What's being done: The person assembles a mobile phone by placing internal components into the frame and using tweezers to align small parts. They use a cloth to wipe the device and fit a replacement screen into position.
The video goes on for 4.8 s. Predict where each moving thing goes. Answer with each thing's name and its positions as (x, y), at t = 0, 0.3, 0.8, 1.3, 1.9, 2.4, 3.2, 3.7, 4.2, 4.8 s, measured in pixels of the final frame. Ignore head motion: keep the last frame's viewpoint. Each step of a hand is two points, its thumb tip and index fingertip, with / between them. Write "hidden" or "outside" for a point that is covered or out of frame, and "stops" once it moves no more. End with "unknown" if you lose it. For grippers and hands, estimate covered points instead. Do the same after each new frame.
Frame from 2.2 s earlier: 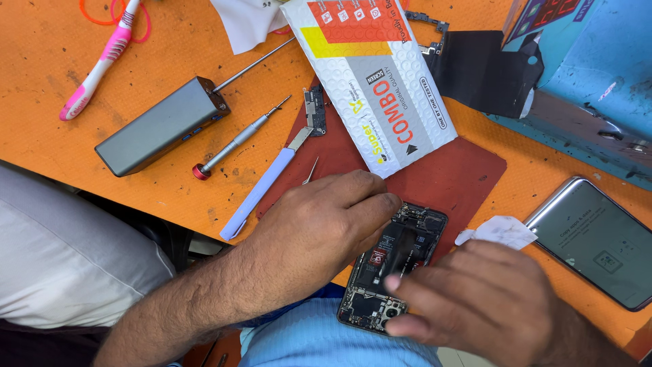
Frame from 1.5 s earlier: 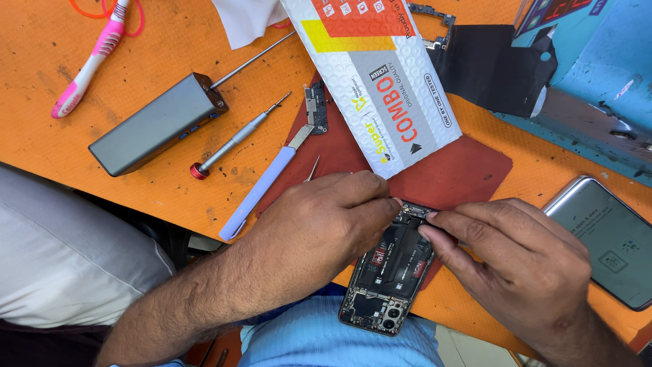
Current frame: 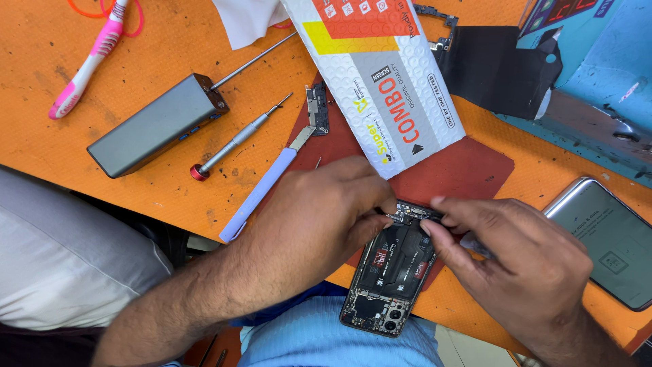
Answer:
disassembled black smartphone: (390, 268) (391, 269) (391, 267) (392, 269) (393, 265) (399, 271) (411, 292) (405, 291) (412, 291) (403, 287)
left hand: (386, 225)/(381, 209) (385, 225)/(383, 213) (368, 243)/(390, 213) (364, 258)/(389, 211) (307, 287)/(302, 274) (345, 297)/(343, 256) (391, 303)/(394, 268) (394, 311)/(392, 283) (393, 318)/(397, 284) (391, 315)/(395, 282)
right hand: (430, 226)/(444, 203) (431, 224)/(441, 203) (435, 216)/(443, 207) (438, 214)/(444, 199) (438, 223)/(440, 192) (439, 225)/(440, 195) (445, 283)/(430, 219) (440, 256)/(425, 237) (464, 285)/(435, 239) (444, 275)/(430, 246)

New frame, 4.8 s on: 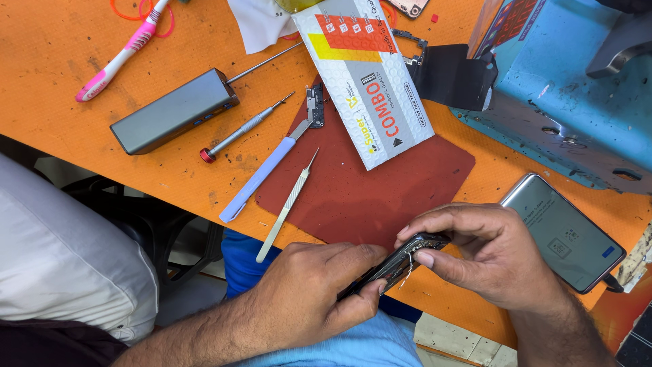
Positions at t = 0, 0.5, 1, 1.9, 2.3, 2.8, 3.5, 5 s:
disassembled black smartphone: (389, 270) (389, 271) (388, 263) (387, 265) (387, 266) (393, 274) (403, 244) (416, 221)
left hand: (379, 293)/(382, 263) (376, 292)/(381, 264) (371, 288)/(371, 258) (374, 287)/(373, 261) (375, 288)/(376, 262) (380, 291)/(378, 267) (377, 242)/(383, 220) (372, 247)/(345, 203)
right hand: (424, 260)/(411, 235) (421, 259)/(410, 241) (429, 261)/(409, 218) (427, 246)/(414, 225) (425, 245)/(417, 228) (420, 250)/(411, 233) (432, 226)/(415, 192) (562, 218)/(463, 175)

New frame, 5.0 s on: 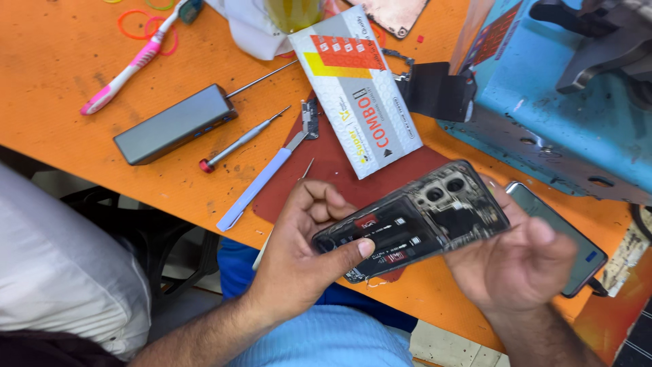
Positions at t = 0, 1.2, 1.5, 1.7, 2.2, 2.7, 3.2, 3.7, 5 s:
disassembled black smartphone: (410, 224) (420, 233) (411, 237) (411, 236) (413, 239) (413, 238) (417, 244) (408, 219) (408, 300)
left hand: (368, 249)/(342, 208) (391, 264)/(383, 235) (381, 265)/(366, 239) (383, 266)/(355, 240) (387, 262)/(383, 231) (388, 260)/(383, 234) (395, 267)/(388, 243) (397, 256)/(382, 228) (370, 298)/(382, 281)
right hand: (543, 220)/(453, 182) (455, 243)/(448, 220) (430, 243)/(424, 223) (435, 240)/(429, 219) (441, 240)/(430, 222) (446, 236)/(430, 211) (439, 240)/(433, 221) (421, 249)/(419, 212) (426, 289)/(373, 271)

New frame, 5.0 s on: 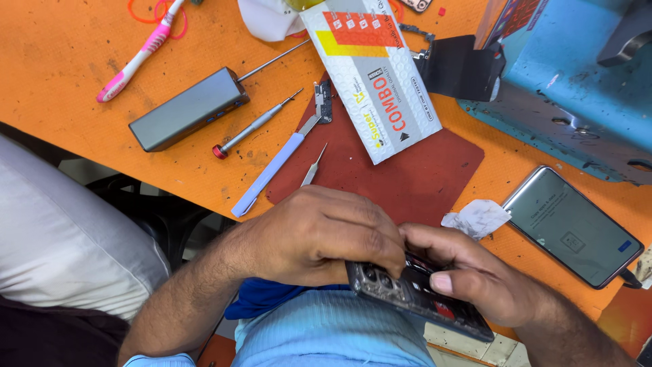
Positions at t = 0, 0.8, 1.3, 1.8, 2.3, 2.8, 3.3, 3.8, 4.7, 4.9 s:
disassembled black smartphone: (418, 292) (418, 263) (419, 255) (420, 250) (419, 249) (418, 248) (419, 249) (419, 249) (395, 228) (399, 217)
left hand: (378, 289)/(390, 272) (396, 266)/(398, 235) (400, 258)/(398, 224) (403, 254)/(396, 225) (402, 253)/(391, 224) (402, 252)/(394, 223) (402, 251)/(395, 222) (403, 250)/(395, 222) (388, 231)/(391, 190) (363, 204)/(351, 150)
right hand: (437, 281)/(381, 261) (444, 255)/(384, 266) (443, 242)/(383, 263) (446, 236)/(389, 264) (446, 233)/(389, 261) (445, 232)/(385, 259) (446, 230)/(384, 257) (446, 230)/(385, 257) (422, 243)/(395, 238) (427, 234)/(399, 231)

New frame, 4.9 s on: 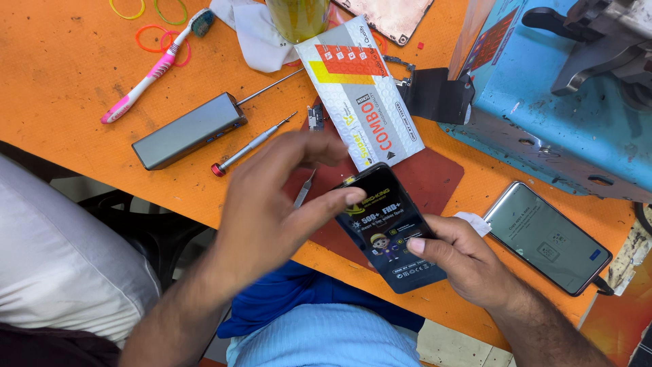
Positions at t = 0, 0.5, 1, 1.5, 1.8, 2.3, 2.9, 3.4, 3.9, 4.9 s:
disassembled black smartphone: (390, 228) (395, 220) (396, 214) (399, 220) (399, 223) (410, 220) (393, 273) (425, 212) (417, 197) (424, 182)
metal tweezers: (301, 197) (301, 197) (301, 197) (301, 197) (301, 197) (301, 197) (301, 197) (301, 197) (301, 197) (253, 167)
left hand: (355, 210)/(344, 163) outside/(404, 351) outside outside (318, 321)/(335, 314) (369, 214)/(378, 203) (367, 207)/(374, 195) (342, 263)/(349, 250) (299, 329)/(301, 301) (238, 175)/(228, 163)
right hand: (417, 243)/(390, 242) (421, 234)/(392, 229) (421, 230)/(393, 221) (425, 231)/(394, 222) (425, 232)/(393, 223) (436, 230)/(399, 221) (419, 282)/(386, 266) (450, 227)/(415, 213) (445, 214)/(407, 202) (443, 201)/(407, 181)

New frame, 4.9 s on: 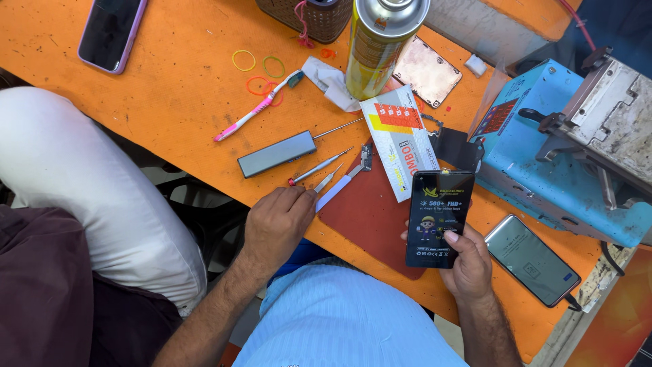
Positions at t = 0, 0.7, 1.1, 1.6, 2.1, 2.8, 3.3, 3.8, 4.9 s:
disassembled black smartphone: (438, 219) (451, 221) (458, 228) (463, 226) (453, 221) (426, 209) (429, 220) (403, 210) (416, 223)
white COMBO screen envelope: (402, 143) (402, 143) (407, 140) (335, 140) (313, 82) stops
metal tweezers: (314, 193) (329, 166) (314, 186) stops
lavender-handled blade tool: (332, 193) (340, 171) (327, 188) stops
left hand: (316, 202)/(312, 194) (340, 193)/(346, 177) (398, 192)/(408, 179) (325, 180)/(322, 177) (358, 192)/(351, 171) (406, 222)/(408, 204) (407, 237)/(411, 219) (405, 221)/(401, 227) (402, 260)/(413, 241)
right hand: (451, 234)/(425, 217) (462, 237)/(436, 217) (467, 242)/(442, 222) (474, 241)/(447, 222) (464, 236)/(438, 216) (439, 226)/(421, 215) (436, 238)/(431, 206) (493, 250)/(501, 215) (495, 255)/(493, 244)

